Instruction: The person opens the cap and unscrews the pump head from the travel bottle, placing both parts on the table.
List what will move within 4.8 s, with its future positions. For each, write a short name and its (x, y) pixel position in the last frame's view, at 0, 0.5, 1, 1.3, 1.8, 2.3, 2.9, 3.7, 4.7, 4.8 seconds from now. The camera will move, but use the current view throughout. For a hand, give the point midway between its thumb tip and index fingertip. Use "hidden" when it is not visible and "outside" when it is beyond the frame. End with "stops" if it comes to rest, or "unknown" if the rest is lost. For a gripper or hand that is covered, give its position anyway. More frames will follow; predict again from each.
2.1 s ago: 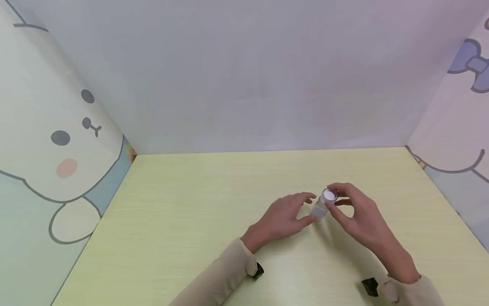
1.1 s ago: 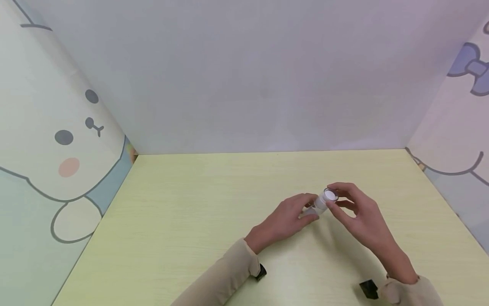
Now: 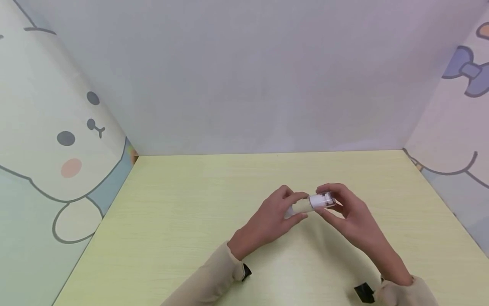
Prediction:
clear travel bottle body: (298, 207) (291, 209) (286, 208) (286, 208) (287, 209) (290, 207) (291, 209) (288, 209) (273, 208) (273, 208)
clear plastic cap: (324, 200) (317, 203) (309, 203) (309, 201) (307, 189) (310, 188) (310, 188) (314, 185) (309, 181) (307, 182)
white pump head: (319, 201) (312, 204) (305, 203) (306, 202) (305, 189) (307, 190) (308, 191) (304, 195) (289, 199) (288, 199)
left hand: (310, 210) (301, 212) (294, 211) (295, 210) (298, 206) (300, 206) (300, 205) (296, 209) (279, 210) (278, 209)
right hand: (320, 203) (308, 210) (301, 208) (302, 205) (311, 190) (314, 189) (315, 188) (319, 186) (317, 182) (315, 182)

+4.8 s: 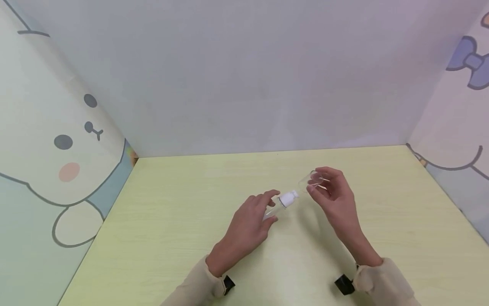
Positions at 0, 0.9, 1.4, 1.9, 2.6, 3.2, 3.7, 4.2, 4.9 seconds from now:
clear plastic cap: (308, 181) (300, 183) stops
left hand: (279, 209) (277, 209) (277, 209) (277, 208) (276, 207) (278, 208) (279, 212) (280, 214) (284, 220)
right hand: (316, 181) (302, 185) (303, 187) (303, 189) (304, 188) (297, 192) (291, 195) (293, 198) (298, 201)

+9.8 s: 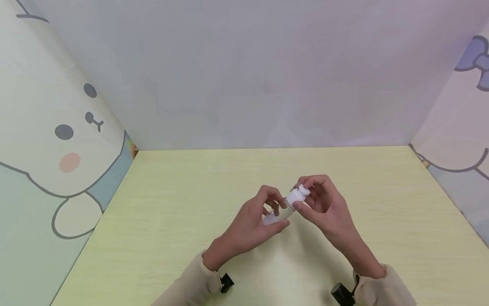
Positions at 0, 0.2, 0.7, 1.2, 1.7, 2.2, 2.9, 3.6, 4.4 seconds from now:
clear travel bottle body: (277, 213) (276, 213) (278, 212) (277, 211) (277, 210) (276, 210) (276, 209) (263, 213) (254, 212)
white pump head: (297, 196) (296, 195) (296, 192) (297, 194) (296, 193) (298, 190) (297, 185) (284, 182) (273, 190)
left hand: (287, 214) (286, 213) (286, 213) (285, 212) (284, 210) (283, 210) (283, 210) (269, 214) (258, 213)
right hand: (302, 199) (301, 199) (303, 195) (300, 198) (300, 198) (303, 194) (300, 187) (281, 184) (275, 192)

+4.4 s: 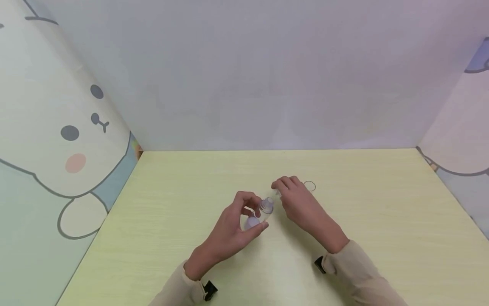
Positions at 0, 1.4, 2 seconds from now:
clear travel bottle body: (259, 215) (253, 200) (257, 190)
left hand: (263, 216) (257, 200) (260, 192)
right hand: (280, 195) (280, 197) (292, 206)

